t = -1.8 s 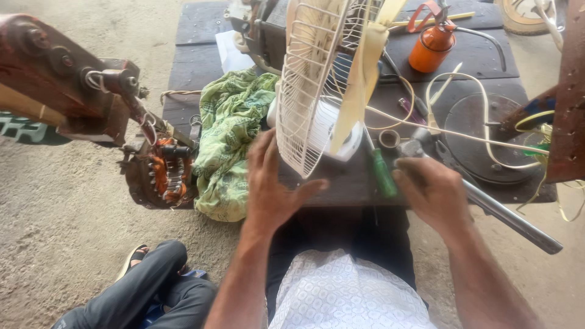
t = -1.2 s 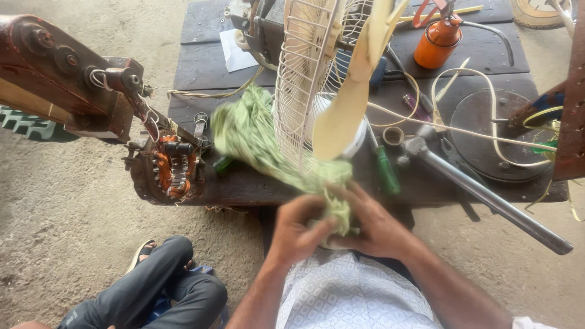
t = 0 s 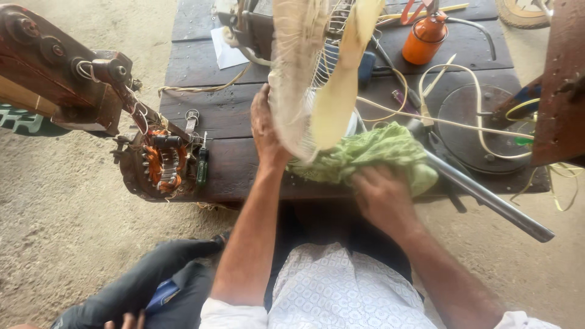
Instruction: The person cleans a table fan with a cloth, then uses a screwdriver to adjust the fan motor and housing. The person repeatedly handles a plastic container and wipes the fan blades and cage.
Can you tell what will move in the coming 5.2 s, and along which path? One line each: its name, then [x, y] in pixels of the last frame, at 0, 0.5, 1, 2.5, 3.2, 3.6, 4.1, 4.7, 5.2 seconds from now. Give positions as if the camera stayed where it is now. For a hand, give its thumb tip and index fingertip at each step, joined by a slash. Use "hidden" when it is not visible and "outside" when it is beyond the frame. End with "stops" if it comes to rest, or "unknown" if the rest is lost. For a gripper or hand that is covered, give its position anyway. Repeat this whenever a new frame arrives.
green cloth: [370, 155] [364, 153] [367, 139] [354, 128] [369, 110] [380, 118] [343, 82] stops
table fan with yellow blades: [311, 59] [314, 57] [292, 63] [279, 44] [295, 30] [273, 43] [257, 39] [272, 70] [275, 77]
left hand: [305, 115]/[264, 86] [294, 85]/[279, 78] [252, 99]/[253, 95] [266, 89]/[265, 79] [293, 100]/[277, 81] [278, 105]/[275, 88] [274, 105]/[270, 92] [293, 121]/[271, 104] [287, 118]/[269, 113]
right hand: [354, 186]/[349, 181] [370, 173]/[367, 174] [342, 133]/[338, 119] [355, 151]/[345, 138] [357, 126]/[363, 109] [360, 136]/[357, 138] [421, 76]/[447, 26] [359, 107]/[376, 75] [365, 204]/[351, 201]

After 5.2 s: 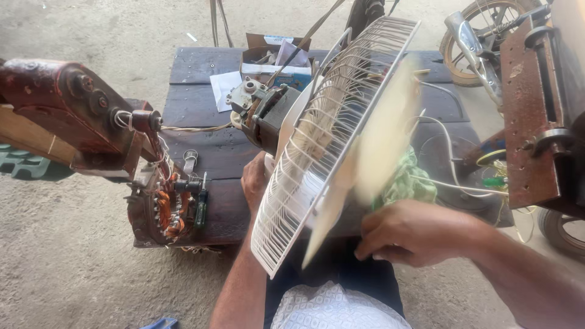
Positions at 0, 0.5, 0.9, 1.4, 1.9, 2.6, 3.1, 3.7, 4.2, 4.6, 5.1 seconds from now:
green cloth: [404, 183] [404, 183] [404, 183] [404, 183] [404, 183] [404, 183] [404, 183] [405, 177] [414, 194] [387, 192] [394, 193]
table fan with yellow blades: [315, 146] [327, 141] [276, 120] [303, 118] [288, 132] [284, 128] [280, 129] [280, 132] [280, 139] [278, 131] [307, 122]
left hand: [294, 167]/[276, 162] [295, 173]/[276, 163] [302, 177]/[287, 168] [293, 176]/[281, 171] [289, 208]/[275, 193] [281, 207]/[274, 193] [283, 207]/[275, 195] [283, 209]/[272, 194] [286, 211]/[274, 196] [286, 212]/[270, 194] [325, 232]/[322, 225]
right hand: [379, 259]/[363, 255] [409, 258]/[388, 224] [486, 229]/[486, 220] [479, 274]/[481, 259] [424, 206]/[423, 197] [429, 156]/[415, 146] [422, 151]/[411, 143] [423, 127]/[422, 128] [399, 158]/[390, 143] [397, 198]/[386, 188] [438, 138]/[439, 131]

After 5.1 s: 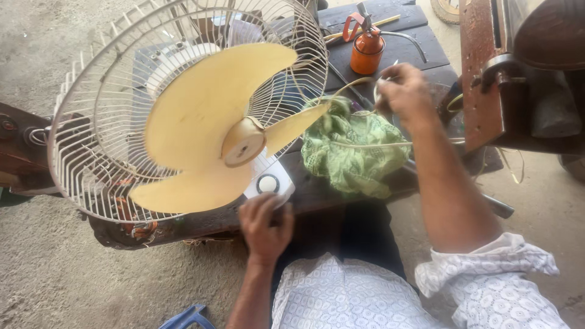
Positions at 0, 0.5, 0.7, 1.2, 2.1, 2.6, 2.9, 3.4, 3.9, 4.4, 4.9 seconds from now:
green cloth: [352, 148] [350, 138] [349, 153] [370, 108] [347, 131] [353, 135] stops
table fan with yellow blades: [206, 119] [206, 119] [206, 119] [206, 119] [218, 120] [215, 121] [220, 125] [231, 117] [243, 114] [218, 126] [226, 144]
left hand: [289, 201]/[284, 195] [339, 162]/[330, 147] [348, 187]/[342, 182] [321, 195]/[319, 181] [296, 201]/[273, 176] [291, 206]/[254, 177] [295, 189]/[245, 178] [283, 199]/[253, 174] [266, 205]/[264, 159] [260, 206]/[252, 177] [275, 211]/[262, 200]
right hand: [380, 83]/[381, 76] [373, 95]/[375, 87] [362, 128]/[361, 105] [357, 129]/[369, 108] [329, 147]/[325, 139] [316, 143]/[315, 100] [318, 112]/[327, 67] [339, 118]/[338, 106] [326, 216]/[329, 211] [382, 196]/[390, 197] [425, 141]/[459, 123]

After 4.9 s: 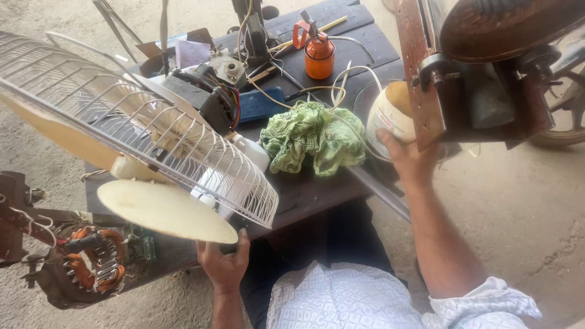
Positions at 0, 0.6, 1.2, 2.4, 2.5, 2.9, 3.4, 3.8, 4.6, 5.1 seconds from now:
cut-off white plastic container: [393, 119] [343, 205] [313, 238] [318, 239] [318, 236] [323, 236] [320, 235] [319, 238] [310, 228] [310, 229]
left hand: [243, 230]/[227, 222] [257, 241]/[244, 233] [336, 294]/[279, 206] [349, 263]/[296, 209] [347, 266]/[297, 209] [345, 267]/[298, 208] [344, 273]/[300, 208] [318, 259]/[301, 218] [316, 261]/[311, 266] [312, 263]/[307, 259]
right hand: [380, 133]/[412, 108] [330, 222]/[354, 185] [313, 262]/[325, 211] [309, 261]/[325, 205] [312, 261]/[326, 205] [315, 253]/[326, 202] [312, 256]/[328, 204] [309, 259]/[324, 207] [301, 256]/[317, 208] [295, 263]/[317, 208]

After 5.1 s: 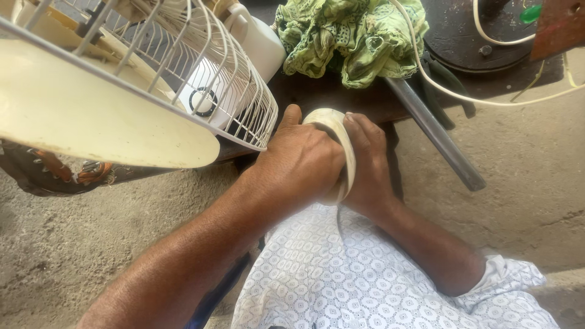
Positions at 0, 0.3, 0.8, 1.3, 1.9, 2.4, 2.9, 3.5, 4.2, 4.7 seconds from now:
table fan with yellow blades: [151, 50] [151, 50] [151, 50] [151, 50] [151, 50] [151, 50] [151, 50] [151, 50] outside [101, 17]
cut-off white plastic container: [335, 144] [331, 146] [331, 154] [328, 160] [356, 106] [340, 113] stops
small screw: hidden hidden hidden hidden hidden [358, 161] [326, 192] [106, 234] outside outside
left hand: [326, 182]/[321, 176] [326, 187]/[325, 179] [320, 187]/[316, 182] [312, 186]/[309, 192] [363, 151]/[373, 153] [342, 181]/[337, 161] [318, 204]/[317, 199] [109, 246]/[104, 233] outside outside/[6, 28]
right hand: [307, 175]/[349, 119] [307, 171]/[348, 121] [309, 170]/[348, 129] [312, 179]/[345, 140] [331, 130]/[356, 93] [367, 175]/[375, 154] [327, 216]/[326, 200] [256, 244]/[269, 226] [220, 242]/[203, 202] [208, 272]/[192, 250]

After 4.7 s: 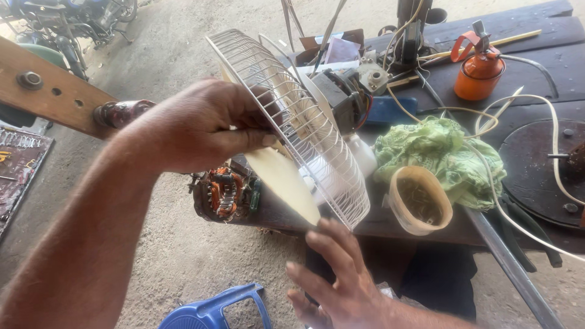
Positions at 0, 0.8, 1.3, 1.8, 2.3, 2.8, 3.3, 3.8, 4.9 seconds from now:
table fan with yellow blades: [302, 133] [291, 140] [294, 139] [294, 134] stops
small screw: [268, 138] [264, 162] [202, 92] [248, 132] [233, 128] [220, 125] [261, 130] hidden hidden
left hand: [269, 138]/[277, 131] [250, 167]/[250, 162] [201, 96]/[192, 87] [244, 133]/[240, 127] [172, 106]/[173, 114] [222, 127]/[207, 127] [254, 133]/[257, 125] [275, 153]/[286, 139] [277, 126]/[273, 116]
right hand: [289, 296]/[292, 269] [301, 281]/[303, 248] [284, 285]/[284, 254] [289, 296]/[284, 278] [291, 296]/[293, 283] [289, 300]/[288, 284] [296, 283]/[301, 268] [323, 255]/[336, 251] [296, 268]/[300, 263]

